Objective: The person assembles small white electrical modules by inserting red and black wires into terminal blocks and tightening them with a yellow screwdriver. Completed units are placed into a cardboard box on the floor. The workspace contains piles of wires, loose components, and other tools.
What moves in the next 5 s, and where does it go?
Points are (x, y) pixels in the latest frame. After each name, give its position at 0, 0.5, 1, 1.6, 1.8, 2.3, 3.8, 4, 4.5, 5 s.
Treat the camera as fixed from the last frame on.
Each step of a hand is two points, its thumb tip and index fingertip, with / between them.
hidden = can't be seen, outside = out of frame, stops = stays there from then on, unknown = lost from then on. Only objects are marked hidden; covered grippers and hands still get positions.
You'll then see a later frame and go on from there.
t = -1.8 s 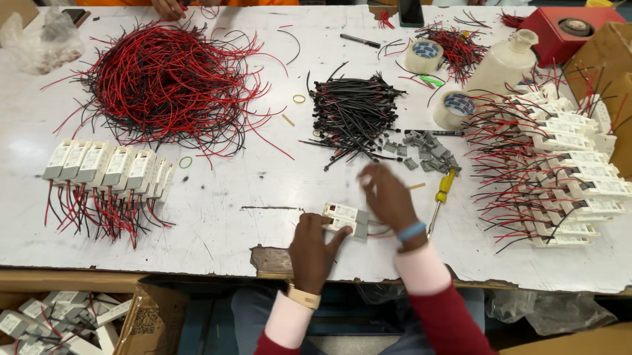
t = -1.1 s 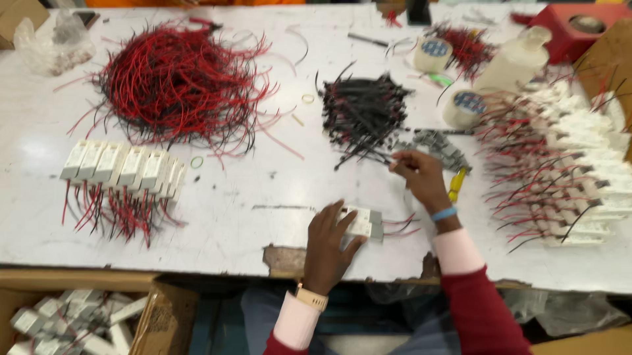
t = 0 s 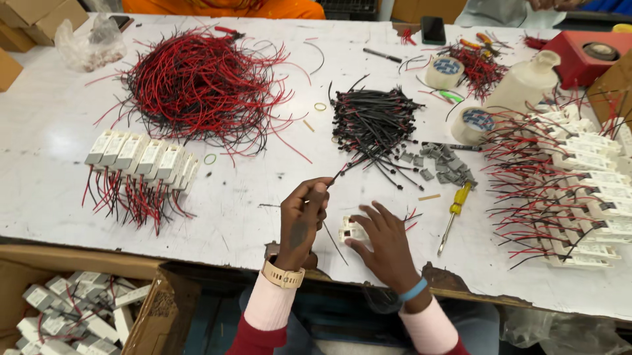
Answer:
yellow screwdriver: (455, 210) (455, 210) (455, 210) (455, 210) (455, 210) (455, 210) (397, 138) (395, 137) (391, 135) (383, 142)
short black cable with connector: (339, 176) (339, 181) (333, 170) (334, 173) (334, 174) (327, 183) (320, 192) stops
left hand: (322, 186)/(332, 183) (333, 186)/(333, 183) (344, 171)/(345, 167) (345, 171)/(344, 172) (345, 171)/(344, 172) (342, 178)/(338, 183) (355, 185)/(348, 187) stops
right hand: (351, 240)/(355, 218) (360, 177)/(356, 173) (357, 163)/(353, 167) (357, 163)/(356, 165) (358, 165)/(357, 168) (367, 178)/(367, 175) (414, 120)/(400, 145) (411, 118)/(401, 143) (400, 118)/(396, 146) (382, 128)/(387, 155)

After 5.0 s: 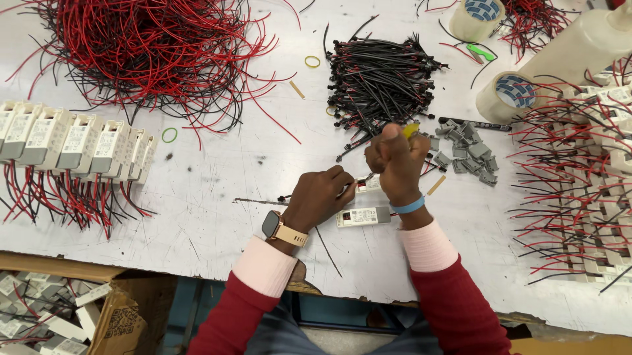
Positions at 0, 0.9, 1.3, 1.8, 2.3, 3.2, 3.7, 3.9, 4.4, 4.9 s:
white module with grey end: (369, 184) (369, 184) (369, 184) (387, 203) (379, 193) (364, 202) (365, 204) (367, 204) (363, 212) (360, 211)
yellow screwdriver: (395, 146) (419, 156) (385, 160) (355, 180) stops
short black cable with connector: (312, 194) (314, 191) (305, 193) (310, 193) (307, 191) (305, 192) (305, 192) (305, 191) (297, 196) (288, 191)
small grey plastic cap: hidden hidden hidden hidden (445, 140) (352, 186) (352, 187) (352, 185) (347, 190) hidden
left hand: (354, 184)/(346, 185) (356, 187)/(353, 184) (350, 183)/(344, 179) (356, 194)/(352, 175) (354, 194)/(351, 177) (343, 184)/(348, 177) (343, 184)/(348, 178) (343, 184)/(348, 178) (351, 192)/(351, 177) (353, 200)/(353, 177)
right hand: (395, 124)/(397, 157) (440, 127)/(415, 145) (370, 149)/(376, 138) (450, 132)/(457, 125) (430, 145)/(445, 146) (354, 198)/(356, 187) (359, 200)/(357, 189) (357, 199)/(355, 191) (360, 205)/(361, 185) (348, 200)/(361, 178)

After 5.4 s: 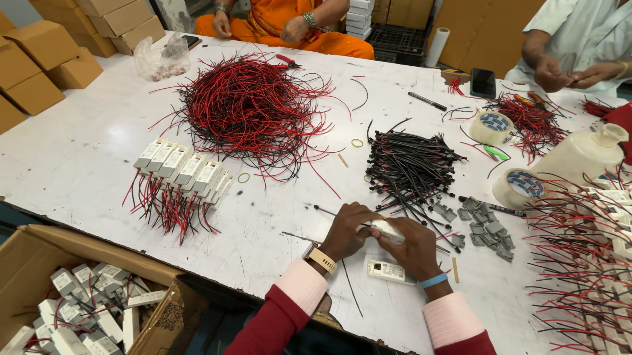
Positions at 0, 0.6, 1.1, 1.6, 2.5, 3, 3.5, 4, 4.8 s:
white module with grey end: (387, 231) (392, 228) (391, 231) (400, 226) (384, 230) (388, 228) (398, 230) (403, 232) (363, 222)
short black cable with connector: (333, 214) (340, 213) (343, 212) (357, 195) (337, 229) (343, 216) (362, 207) (372, 207) (304, 205)
left hand: (379, 233)/(382, 218) (384, 232)/(383, 215) (383, 230)/(384, 214) (369, 212)/(363, 194) (408, 246)/(404, 201) (415, 238)/(410, 224) (417, 253)/(414, 211) (419, 244)/(418, 218) (347, 225)/(348, 214)
right hand: (377, 235)/(388, 220) (380, 232)/(392, 219) (379, 234)/(390, 221) (384, 226)/(397, 211) (394, 236)/(383, 222) (400, 236)/(389, 224) (402, 233)/(396, 218) (405, 240)/(398, 226) (395, 234)/(391, 210)

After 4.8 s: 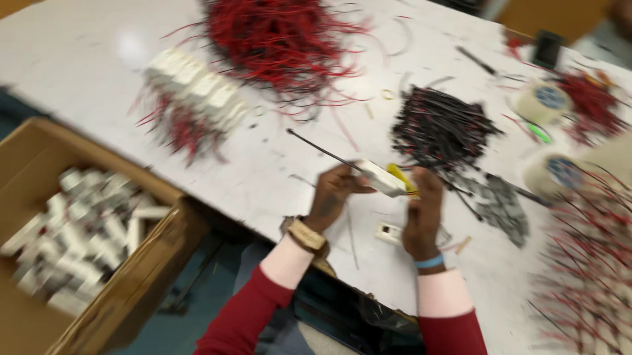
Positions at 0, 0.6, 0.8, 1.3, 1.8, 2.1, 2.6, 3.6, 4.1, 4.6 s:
white module with grey end: (381, 178) (28, 196) (68, 211) (85, 216) hidden hidden hidden hidden hidden hidden
white module with grey end: (390, 234) (378, 225) (388, 226) (382, 220) (375, 201) (374, 208) (396, 199) (415, 203) (404, 198) (404, 198)
short black cable with connector: (322, 149) outside hidden hidden hidden hidden hidden hidden hidden hidden
small grey plastic cap: hidden hidden hidden hidden hidden hidden hidden (462, 189) (416, 181) (399, 179)
left hand: (363, 179)/(366, 168) outside (39, 214)/(26, 212) (90, 225)/(84, 204) (171, 186)/(174, 171) (255, 218)/(261, 207) (395, 218)/(407, 195) (409, 220)/(421, 200) (413, 190)/(411, 180) (392, 177)/(394, 171)
right hand: (414, 197)/(415, 171) (351, 237)/(353, 215) (364, 240)/(364, 214) (375, 230)/(375, 210) (361, 212)/(368, 190) (373, 206)/(380, 194) (471, 184)/(463, 173) (455, 189)/(457, 183) (416, 183)/(425, 175) (395, 188)/(402, 172)

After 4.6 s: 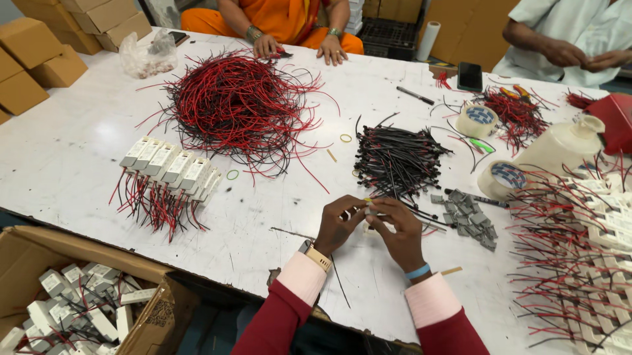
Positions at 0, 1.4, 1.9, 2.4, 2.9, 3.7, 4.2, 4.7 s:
white module with grey end: (373, 228) (374, 235) (378, 233) (373, 223) (370, 218) (385, 225) (379, 215) (396, 246)
small grey plastic cap: (369, 211) (346, 225) (345, 225) hidden hidden (389, 191) (409, 201) (434, 211)
left hand: (364, 210)/(365, 205) (371, 246)/(366, 230) (372, 235)/(369, 223) (367, 232)/(366, 214) (370, 232)/(366, 207) (386, 228)/(385, 199) (379, 230)/(376, 212) (388, 261)/(381, 240)
right hand: (367, 220)/(370, 205) (369, 243)/(370, 226) (370, 241)/(371, 225) (364, 233)/(374, 214) (368, 222)/(371, 208) (394, 209)/(387, 204) (377, 215)/(385, 208) (396, 217)/(404, 219)

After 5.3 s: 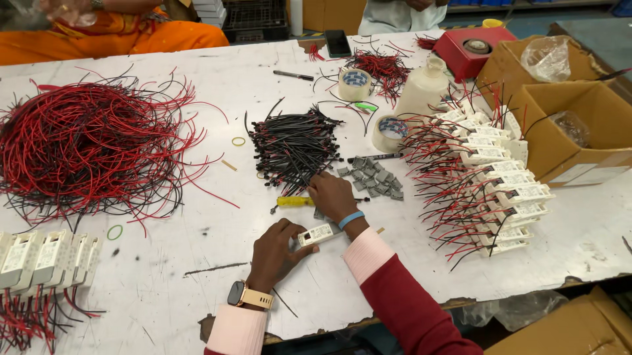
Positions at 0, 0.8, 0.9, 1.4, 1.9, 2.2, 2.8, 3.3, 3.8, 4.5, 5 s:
white module with grey end: (318, 235) hidden hidden hidden (306, 238) (306, 238) (306, 238) (306, 238) (312, 235) stops
yellow screwdriver: (304, 201) (304, 201) (304, 201) (304, 201) (304, 201) (304, 201) (304, 201) (304, 201) (304, 201) (287, 215) (280, 193)
short black cable with connector: hidden (280, 202) (265, 217) (259, 224) (264, 223) (257, 226) (260, 225) (262, 225) (266, 237) (261, 242) (253, 246)
left hand: (319, 249)/(303, 235) (255, 217)/(252, 200) (255, 215)/(258, 204) (232, 217)/(238, 214) (275, 221)/(271, 213) (262, 223)/(273, 212) (273, 214)/(271, 209) (274, 216)/(272, 210) (288, 226)/(287, 222) (291, 232)/(291, 230) (292, 235)/(291, 234)
right hand: (309, 188)/(315, 188) (280, 212)/(282, 208) (272, 222)/(272, 217) (266, 235)/(270, 223) (283, 212)/(282, 215) (286, 214)/(284, 215) (285, 207)/(283, 210) (286, 210)/(288, 214) (320, 249)/(308, 230) (302, 213)/(294, 204) (335, 154)/(331, 164)

